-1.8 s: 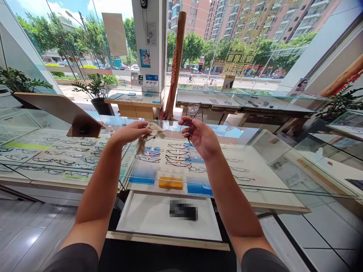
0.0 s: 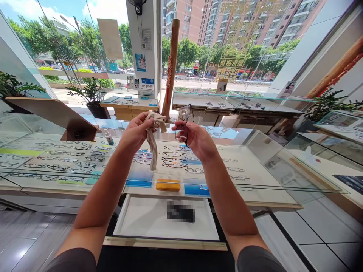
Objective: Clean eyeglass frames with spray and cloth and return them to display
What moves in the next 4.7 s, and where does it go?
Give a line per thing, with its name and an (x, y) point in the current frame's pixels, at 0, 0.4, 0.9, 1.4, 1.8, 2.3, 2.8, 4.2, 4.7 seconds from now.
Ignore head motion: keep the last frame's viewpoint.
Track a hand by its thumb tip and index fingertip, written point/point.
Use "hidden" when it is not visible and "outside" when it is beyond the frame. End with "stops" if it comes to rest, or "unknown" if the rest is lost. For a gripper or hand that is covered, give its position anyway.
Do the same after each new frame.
beige cleaning cloth: (154, 132) (155, 134) (158, 131) (162, 138) (164, 143) (166, 129) (162, 129) (166, 129) (165, 131)
black thin-rimmed eyeglasses: (184, 123) (177, 129) (173, 133) (174, 132) (173, 133) (171, 137) stops
left hand: (157, 119)/(155, 118) (158, 119)/(155, 119) (165, 123)/(159, 124) (169, 124)/(150, 131) (170, 124)/(166, 135) (171, 124)/(166, 130) (172, 124)/(166, 129) (173, 129)/(167, 129) (163, 121)/(162, 121)
right hand: (185, 122)/(176, 124) (177, 130)/(167, 133) (174, 134)/(166, 137) (172, 134)/(165, 136) (172, 136)/(165, 140) (170, 138)/(162, 141) (169, 137)/(161, 144) (169, 136)/(162, 143) (167, 140)/(158, 147)

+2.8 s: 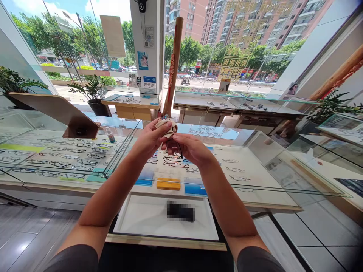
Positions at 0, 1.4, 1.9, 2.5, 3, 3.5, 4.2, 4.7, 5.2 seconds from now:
beige cleaning cloth: (166, 128) (169, 127) (168, 130) (170, 126) (170, 129) (175, 137) (182, 141) (179, 142) (180, 144)
black thin-rimmed eyeglasses: (172, 138) (174, 136) (172, 137) (175, 136) (172, 136) (191, 120) (187, 120) (185, 120) (185, 122)
left hand: (175, 123)/(169, 128) (176, 127)/(170, 128) (167, 119)/(165, 120) (175, 129)/(174, 130) (167, 115)/(168, 128) (169, 119)/(175, 131) (191, 141)/(190, 140) (186, 130)/(183, 138) (183, 135)/(182, 140)
right hand: (172, 136)/(163, 143) (172, 135)/(165, 141) (169, 139)/(160, 146) (175, 135)/(167, 144) (170, 138)/(163, 148) (194, 118)/(183, 121) (190, 120)/(177, 119) (184, 122)/(168, 121) (187, 121)/(171, 119)

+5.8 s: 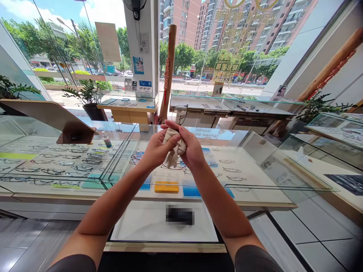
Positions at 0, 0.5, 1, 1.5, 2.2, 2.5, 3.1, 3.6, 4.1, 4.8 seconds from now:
beige cleaning cloth: (174, 146) (176, 146) (173, 144) (176, 145) (172, 142) (168, 140) (115, 127) (112, 154) stops
black thin-rimmed eyeglasses: (180, 125) (181, 125) (181, 123) (181, 125) (182, 124) (187, 122) (186, 124) (185, 125) (175, 129) (170, 136)
left hand: (182, 135)/(180, 138) (179, 135)/(176, 143) (180, 133)/(177, 139) (181, 143)/(182, 141) (176, 129)/(177, 136) (164, 123)/(162, 134) (109, 111)/(106, 119) (109, 124)/(105, 119) (161, 134)/(156, 107) (170, 143)/(167, 116)
right hand: (180, 124)/(166, 122) (183, 124)/(169, 122) (180, 125)/(165, 121) (183, 124)/(175, 125) (176, 128)/(170, 127) (190, 122)/(183, 122) (191, 122)/(183, 124) (190, 124)/(182, 126) (179, 133)/(174, 139) (175, 139)/(170, 148)

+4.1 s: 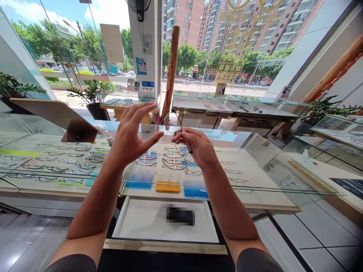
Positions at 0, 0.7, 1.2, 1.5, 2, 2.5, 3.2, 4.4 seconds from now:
black thin-rimmed eyeglasses: (178, 128) (173, 136) (171, 122) (170, 119) (172, 120) (176, 118) (179, 117) (172, 118)
left hand: (164, 133)/(159, 107) (172, 142)/(169, 116) (166, 129)/(149, 106) (165, 124)/(144, 106) (166, 125)/(147, 111) (165, 123)/(154, 111) (164, 123)/(155, 112) (165, 123)/(150, 113)
right hand: (181, 133)/(176, 138) (177, 139)/(172, 147) (192, 130)/(192, 117) (183, 131)/(192, 118) (186, 129)/(195, 116) (192, 124)/(203, 115) (193, 125)/(204, 113) (190, 124)/(195, 114)

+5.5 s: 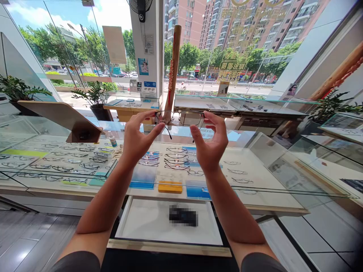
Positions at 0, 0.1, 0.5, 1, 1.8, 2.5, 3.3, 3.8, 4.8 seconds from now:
black thin-rimmed eyeglasses: (180, 119) (180, 119) (175, 118) (173, 117) (178, 117) (175, 118) (176, 117) (172, 117) (174, 119)
left hand: (164, 124)/(157, 112) (164, 125)/(158, 113) (163, 123)/(154, 111) (165, 123)/(153, 113) (165, 123)/(156, 112) (165, 124)/(153, 112) (167, 125)/(150, 106) (166, 128)/(146, 110) (168, 128)/(150, 107)
right hand: (192, 126)/(202, 113) (191, 126)/(202, 113) (190, 125)/(198, 113) (190, 124)/(195, 114) (192, 125)/(201, 112) (191, 124)/(197, 112) (189, 131)/(200, 113) (190, 125)/(195, 109) (201, 120)/(197, 119)

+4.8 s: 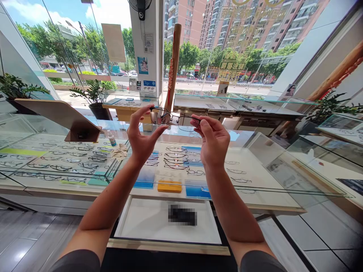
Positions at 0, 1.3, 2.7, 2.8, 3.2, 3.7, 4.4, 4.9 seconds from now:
black thin-rimmed eyeglasses: (175, 119) (177, 136) (157, 135) (155, 138) (154, 144) (155, 145) (151, 147) (151, 147)
bunch of dark eyeglass frames: (176, 160) (176, 160) (176, 160) (176, 160) (176, 160) (176, 160) (170, 162) (173, 170)
left hand: (168, 127)/(151, 106) (173, 142)/(170, 116) (153, 136)/(153, 136) (151, 138)/(151, 138) (151, 144)/(151, 144) (154, 146)/(152, 145) (148, 182)/(149, 175) (148, 188)/(150, 179)
right hand: (202, 120)/(198, 118) (179, 136)/(178, 137) (195, 127)/(196, 125) (198, 133)/(198, 131) (210, 154)/(207, 154) (193, 161)/(189, 161) (177, 165)/(176, 166) (182, 170)/(181, 171)

